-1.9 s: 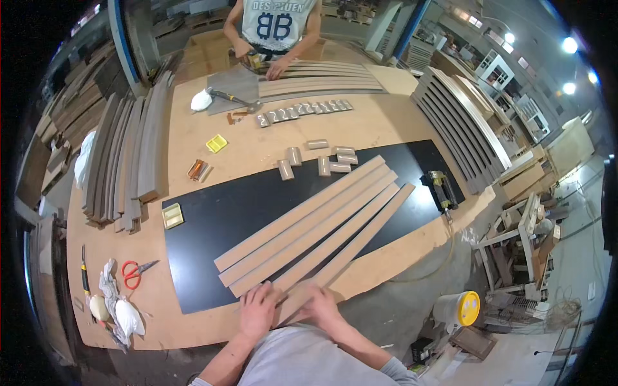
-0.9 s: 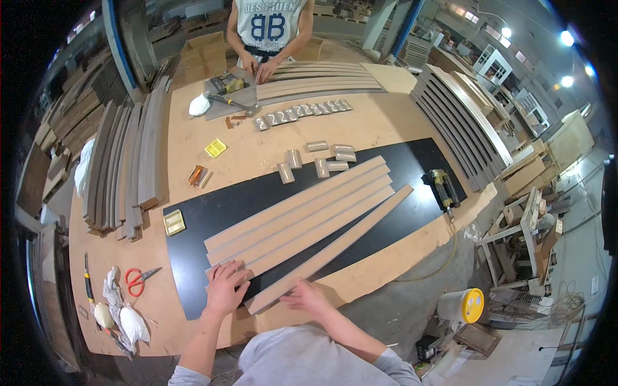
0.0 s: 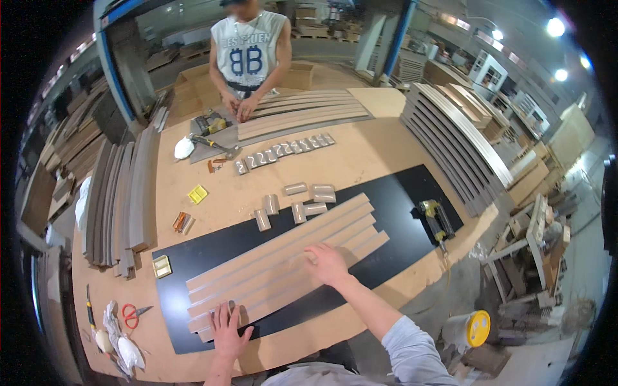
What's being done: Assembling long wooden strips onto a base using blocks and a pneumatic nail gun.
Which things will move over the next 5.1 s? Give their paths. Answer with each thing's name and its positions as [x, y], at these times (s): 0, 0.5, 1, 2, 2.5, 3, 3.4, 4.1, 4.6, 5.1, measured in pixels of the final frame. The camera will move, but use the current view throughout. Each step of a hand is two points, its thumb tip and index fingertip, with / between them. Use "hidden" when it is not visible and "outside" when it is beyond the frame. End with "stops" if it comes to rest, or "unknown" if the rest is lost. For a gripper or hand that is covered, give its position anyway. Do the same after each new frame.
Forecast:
long wooden strip: [275, 241] [287, 253] [283, 255] [287, 262] [286, 264] [292, 260] stops
long wooden strip: [280, 252] [291, 265] [281, 272] [293, 273] [291, 277] [297, 272] stops
long wooden strip: [283, 263] [291, 280] [286, 283] [300, 286] [298, 290] [302, 285] stops
long wooden strip: [287, 275] [290, 296] [289, 296] [305, 297] [303, 302] [307, 297] stops
long wooden strip: [295, 287] [301, 305] [296, 307] [310, 309] [310, 315] [312, 309] stops
small wooden block with glue line: [263, 220] [263, 220] [263, 220] [263, 220] [263, 220] [263, 220] [263, 220] [278, 238] [328, 287] [339, 311]
left hand: [250, 331]/[236, 309] [255, 332]/[244, 311] [203, 319]/[182, 313] [211, 294]/[195, 284] [235, 303]/[210, 287] [269, 307]/[246, 288] [264, 276]/[247, 261] [282, 248]/[253, 229] [331, 303]/[306, 280] [320, 300]/[323, 300]
right hand: [306, 260]/[307, 251] [286, 264]/[286, 244] [363, 239]/[368, 221] [385, 229]/[387, 217] [381, 245]/[386, 225] [355, 271]/[360, 248] [411, 255]/[417, 245] [416, 256]/[418, 250] [337, 284]/[322, 287] [342, 298]/[328, 308]

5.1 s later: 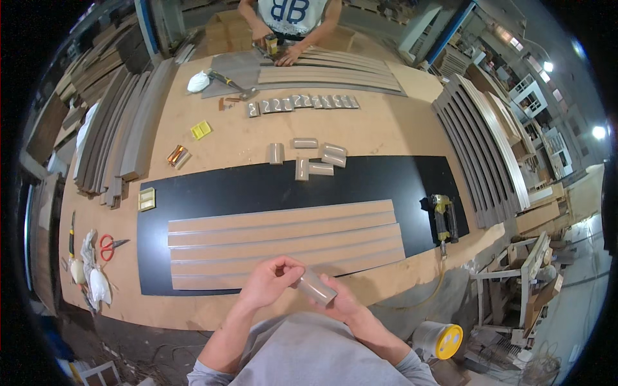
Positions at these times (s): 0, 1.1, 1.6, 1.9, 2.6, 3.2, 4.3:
long wooden strip: [282, 218] [282, 218] [282, 218] [281, 206] [296, 213] stops
small wooden block with glue line: [317, 288] [326, 286] [396, 239] [408, 223] [379, 203] stops
left hand: [299, 270]/[303, 271] [318, 298]/[318, 276] [347, 226]/[345, 205] [333, 201]/[334, 185] [362, 209]/[362, 192] [363, 215]/[365, 197] [364, 216]/[363, 195]
right hand: [324, 274]/[307, 281] [347, 276]/[330, 278] [402, 252]/[407, 238] [412, 236]/[417, 226] [384, 211]/[384, 196] stops

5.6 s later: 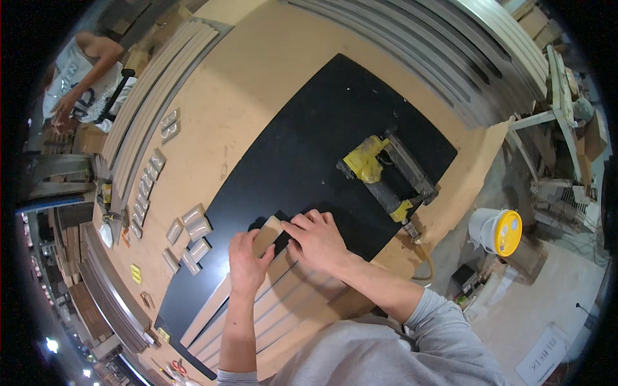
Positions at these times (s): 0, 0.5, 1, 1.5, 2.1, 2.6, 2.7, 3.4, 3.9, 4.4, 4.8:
yellow and black pneumatic nail gun: [385, 174] [385, 174] [379, 161] [306, 227] [298, 221] [298, 231] [287, 237] [282, 241] [289, 238] [348, 169] [356, 174]
left hand: [271, 248]/[257, 233] [274, 247]/[260, 231] [282, 240]/[267, 225] [285, 238]/[272, 226] [287, 236]/[274, 224] [285, 236]/[272, 222] [284, 241]/[271, 225] [280, 247]/[265, 233] [278, 246]/[263, 232] [209, 265]/[189, 253] [210, 259]/[197, 247]
right hand: [294, 243]/[286, 224] [343, 198]/[343, 178] [377, 171]/[380, 123] [293, 240]/[280, 207] [279, 237]/[274, 202] [278, 250]/[277, 210] [268, 258]/[266, 217] [265, 262]/[259, 226] [268, 259]/[264, 219] [341, 201]/[331, 166] [316, 258]/[304, 235]

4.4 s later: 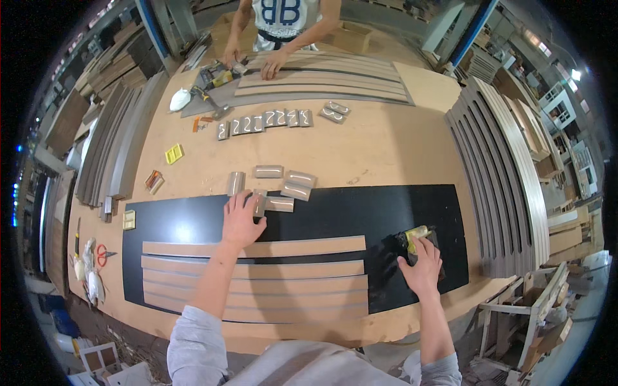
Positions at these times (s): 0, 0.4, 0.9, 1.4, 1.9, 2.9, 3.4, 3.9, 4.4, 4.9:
small wooden block with glue line: [279, 204] [278, 207] [343, 284] [355, 290] [383, 277] [366, 260] stops
left hand: [262, 220]/[257, 196] [265, 217]/[266, 199] [321, 291]/[332, 269] [332, 275]/[326, 281] [330, 269]/[333, 253] [336, 269]/[340, 249] [334, 269]/[339, 251] stops
right hand: [401, 261]/[414, 238] [370, 282]/[379, 261] [344, 297]/[349, 275] [357, 305]/[366, 287] [381, 293]/[392, 276] [360, 269]/[362, 251] [358, 268]/[358, 252] [357, 268]/[358, 251] [357, 267]/[358, 251] [361, 272]/[360, 259]

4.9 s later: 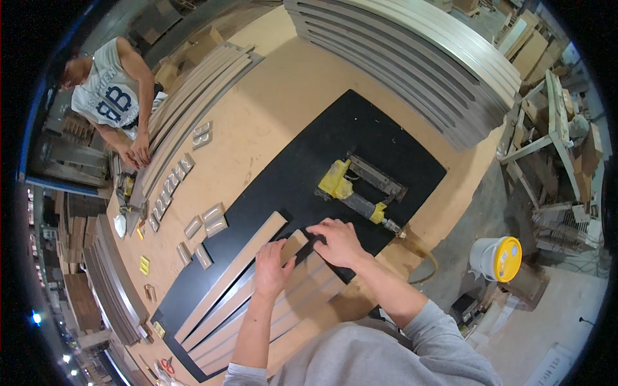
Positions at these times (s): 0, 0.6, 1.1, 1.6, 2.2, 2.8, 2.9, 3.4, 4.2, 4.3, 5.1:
yellow and black pneumatic nail gun: [358, 187] [358, 187] [358, 187] [356, 182] [343, 222] [319, 233] [321, 233] [316, 242] [307, 255] [307, 255] [351, 185]
left hand: [293, 261]/[284, 242] [296, 259]/[285, 239] [294, 262]/[282, 246] [297, 262]/[285, 247] [298, 260]/[288, 248] [299, 259]/[289, 249] [298, 259]/[289, 248] [300, 257]/[290, 245] [300, 256]/[290, 243] [300, 257]/[290, 244] [223, 274]/[210, 268]
right hand: [319, 245]/[310, 234] [315, 246]/[304, 223] [317, 241]/[304, 227] [354, 204]/[353, 173] [336, 232]/[318, 202] [308, 249]/[297, 221] [311, 248]/[300, 219] [303, 259]/[296, 224] [296, 274]/[289, 241] [297, 274]/[289, 241] [345, 217]/[343, 195]

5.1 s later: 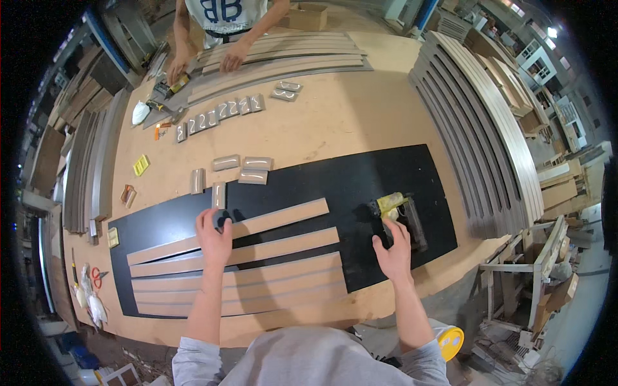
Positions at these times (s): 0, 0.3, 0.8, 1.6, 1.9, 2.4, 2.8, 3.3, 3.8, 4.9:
long wooden strip: [233, 257] [233, 257] [233, 257] [233, 257] [233, 257] [233, 257] [226, 261] [223, 261] [221, 261] [217, 259]
small wooden block with glue line: [218, 195] [218, 195] [218, 195] [218, 195] [218, 195] [218, 195] [218, 195] [218, 195] [218, 195] [260, 226]
yellow and black pneumatic nail gun: [398, 217] [401, 219] [415, 245] [414, 280] [402, 285] [398, 238] [335, 250] [334, 247] [338, 257] [388, 220]
left hand: [229, 223]/[219, 211] [227, 216]/[205, 200] [303, 271]/[295, 245] [328, 325]/[327, 295] [347, 296]/[349, 257] [231, 259]/[217, 244] [234, 265]/[222, 251] [233, 267]/[221, 252] [235, 265]/[223, 252] [265, 243]/[246, 212]
right hand: [378, 239]/[386, 220] [384, 230]/[403, 203] [429, 234]/[428, 210] [441, 279]/[420, 263] [444, 267]/[417, 249] [388, 240]/[396, 212] [332, 257]/[329, 228] [332, 254]/[333, 228] [336, 261]/[342, 235] [318, 263]/[323, 247]

